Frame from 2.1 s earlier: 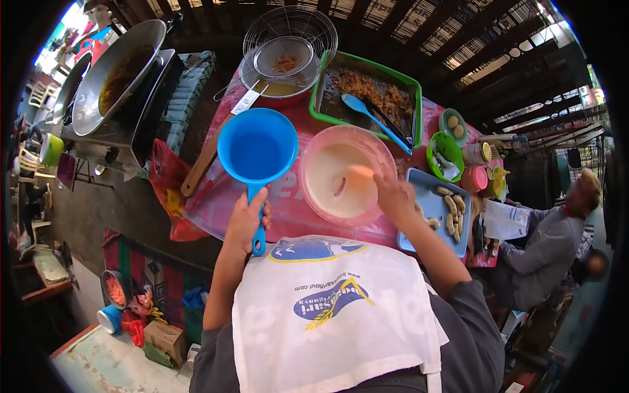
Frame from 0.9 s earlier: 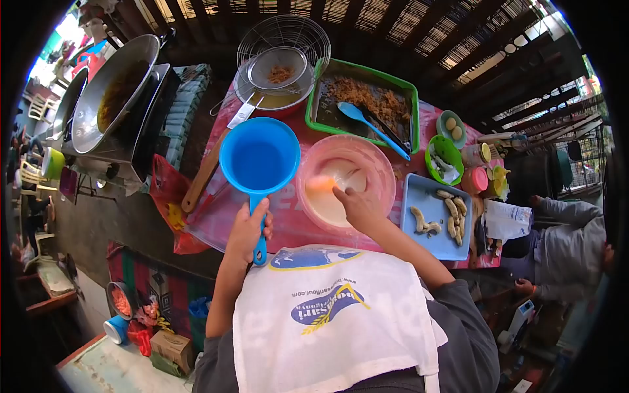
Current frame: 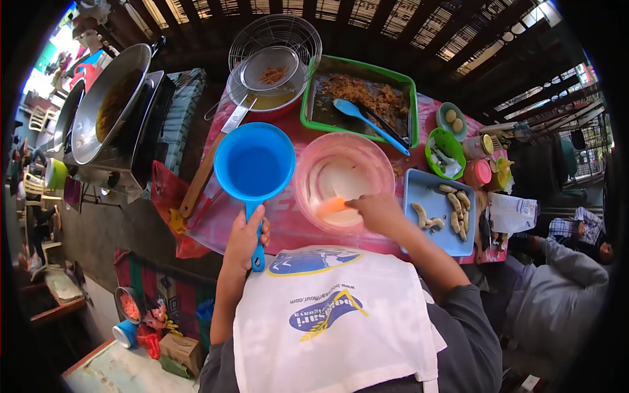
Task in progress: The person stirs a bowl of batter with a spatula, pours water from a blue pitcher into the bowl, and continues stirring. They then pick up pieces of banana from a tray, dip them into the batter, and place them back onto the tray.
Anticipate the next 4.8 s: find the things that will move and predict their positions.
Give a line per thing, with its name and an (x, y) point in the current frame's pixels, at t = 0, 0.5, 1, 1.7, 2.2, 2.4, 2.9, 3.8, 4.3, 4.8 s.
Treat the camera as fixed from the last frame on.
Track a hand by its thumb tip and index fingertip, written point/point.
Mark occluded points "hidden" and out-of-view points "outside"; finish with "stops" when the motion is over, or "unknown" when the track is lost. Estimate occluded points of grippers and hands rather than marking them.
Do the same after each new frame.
orange plastic spatula: (337, 205) (359, 195) (342, 215) (369, 190) (354, 208) (368, 193) (364, 206) (346, 176) (366, 212) (347, 206)
left hand: (262, 206)/(267, 208) (267, 208)/(271, 210) (266, 206)/(271, 207) (269, 202)/(276, 201) (274, 200)/(280, 198) (272, 200)/(278, 198) (258, 200)/(265, 197) (260, 201)/(264, 201) stops
right hand: (366, 212)/(349, 206) (382, 204)/(367, 196) (365, 215)/(354, 207) (385, 205)/(378, 193) (377, 217)/(374, 208) (382, 215)/(380, 203) (380, 224)/(377, 210) (371, 193)/(356, 181) (385, 211)/(374, 206) (372, 211)/(363, 202)

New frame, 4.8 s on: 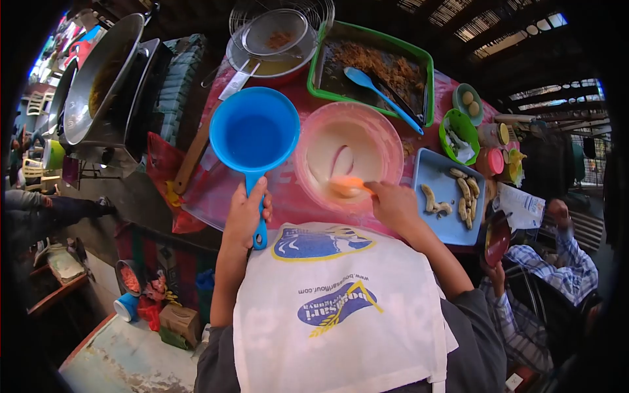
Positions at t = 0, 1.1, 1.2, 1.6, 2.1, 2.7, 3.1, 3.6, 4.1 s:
blue plastic pitcher with long handle: (255, 135) (259, 128) (261, 129) (256, 137) (255, 136) (255, 139) (252, 143) (248, 140) (246, 158)
orange plastic spatula: (354, 185) (361, 151) (362, 133) (362, 143) (345, 143) (335, 165) (360, 152) (363, 141) (354, 168)
left hand: (264, 179)/(269, 179) (265, 174)/(271, 172) (268, 174)/(273, 172) (263, 179)/(269, 180) (264, 179)/(268, 182) (263, 180)/(268, 185) (260, 184)/(263, 190) (258, 183)/(262, 186) (255, 196)/(259, 200)
right hand: (381, 193)/(372, 182) (379, 170)/(373, 155) (372, 154)/(366, 138) (381, 165)/(374, 151) (362, 153)/(350, 135) (362, 176)/(350, 163) (381, 173)/(377, 156) (372, 158)/(369, 143) (371, 178)/(371, 171)

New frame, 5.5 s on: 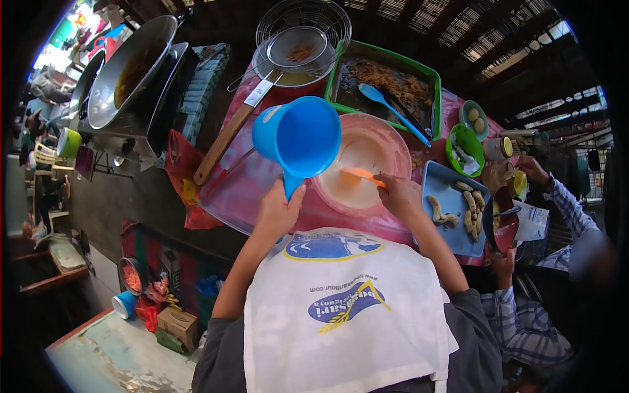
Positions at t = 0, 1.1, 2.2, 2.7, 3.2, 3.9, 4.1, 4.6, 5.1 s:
blue plastic pitcher with long handle: (297, 139) (308, 130) (292, 130) (272, 138) (271, 144) (262, 159) stops
orange plastic spatula: (364, 175) (376, 165) (352, 168) (369, 181) (371, 154) (373, 155) (370, 176) (367, 139) (377, 177)
left hand: (301, 187)/(294, 189) (314, 184)/(303, 172) (302, 176)/(299, 172) (282, 180)/(285, 176) (285, 187)/(284, 185) (269, 198)/(264, 201) (259, 199)/(241, 193) (318, 191)/(312, 183) (326, 181)/(319, 171)
right hand: (382, 189)/(379, 177) (387, 182)/(387, 170) (365, 181)/(361, 178) (383, 185)/(379, 182) (385, 161)/(382, 160) (385, 161)/(384, 161) (386, 174)/(386, 174) (382, 155)/(376, 150) (400, 187)/(396, 177)

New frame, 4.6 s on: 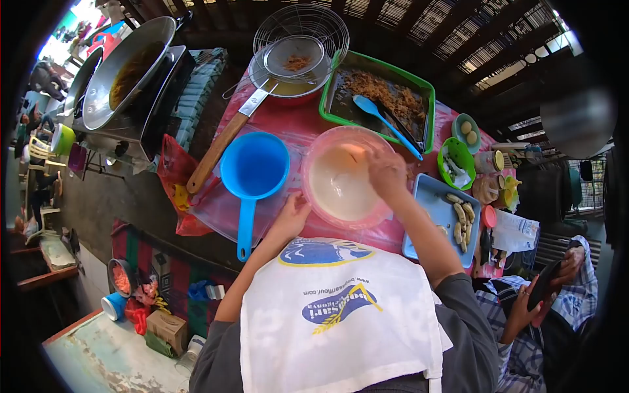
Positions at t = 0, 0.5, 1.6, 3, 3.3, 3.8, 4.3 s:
blue plastic pitcher with long handle: (255, 170) (255, 170) (255, 170) (273, 155) (285, 153) (293, 152) (295, 149)
orange plastic spatula: (360, 152) (369, 191) (331, 177) (336, 182) (339, 163) (365, 174) (360, 173)
left hand: (310, 203)/(304, 194) (317, 194)/(311, 183) (227, 193)/(239, 196) (278, 197)/(275, 199) (291, 197)/(287, 196) (299, 198)/(290, 186) (302, 197)/(290, 185)
right hand: (374, 168)/(368, 163) (391, 201)/(387, 191) (360, 187)/(347, 181) (360, 194)/(349, 186) (364, 173)/(353, 166) (381, 187)/(377, 176) (376, 189)/(373, 178)

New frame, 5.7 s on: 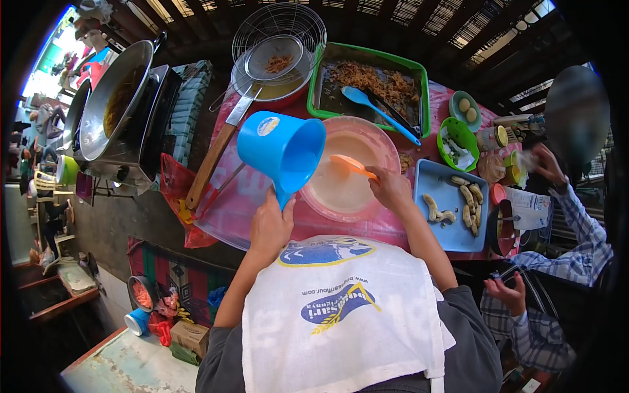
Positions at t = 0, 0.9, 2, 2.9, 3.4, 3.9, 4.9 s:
blue plastic pitcher with long handle: (282, 151) (255, 178) stops
orange plastic spatula: (355, 166) (365, 186) (370, 179) (354, 144) (386, 150) (389, 154) (376, 140)
pink mixing bowl of batter: (348, 169) (348, 169) (348, 169) (361, 151) (360, 156) (360, 155) (354, 149)
left hand: (292, 201)/(277, 188) (258, 215)/(259, 219) (315, 201)/(315, 193) (320, 184)/(320, 172) (322, 187)/(322, 181) (325, 186)/(325, 180) (317, 187)/(316, 177)
right hand: (374, 180)/(370, 169) (381, 184)/(381, 183) (382, 176)/(385, 179) (376, 149)/(374, 147) (405, 153)/(402, 153) (406, 166)/(402, 161) (397, 155)/(394, 154)

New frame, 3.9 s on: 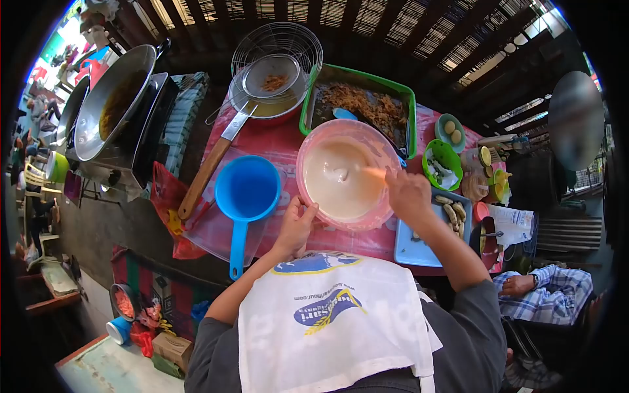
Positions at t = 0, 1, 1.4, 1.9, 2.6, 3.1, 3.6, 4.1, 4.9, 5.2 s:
orange plastic spatula: (376, 174) (365, 161) (372, 176) (342, 198) (372, 219) (382, 211) (366, 218) (389, 180) (374, 164) (353, 196)
pink mixing bowl of batter: (349, 175) (343, 168) (345, 176) (349, 183) (350, 188) (359, 195) (363, 200) (354, 178) (351, 174) (345, 175)
left hand: (316, 203)/(315, 198) (307, 203)/(307, 194) (307, 205)/(306, 198) (310, 212)/(311, 201) (317, 226)/(310, 211) (334, 224)/(330, 207) (320, 239)/(320, 222) (321, 209)/(319, 203) (311, 209)/(310, 207) (309, 209)/(309, 206)
right hand: (393, 186)/(389, 181) (384, 175)/(381, 174) (382, 198)/(378, 187) (369, 208)/(358, 197) (385, 223)/(383, 220) (388, 225)/(385, 222) (377, 221)/(375, 217) (403, 196)/(403, 189) (400, 194)/(398, 177) (375, 213)/(371, 199)

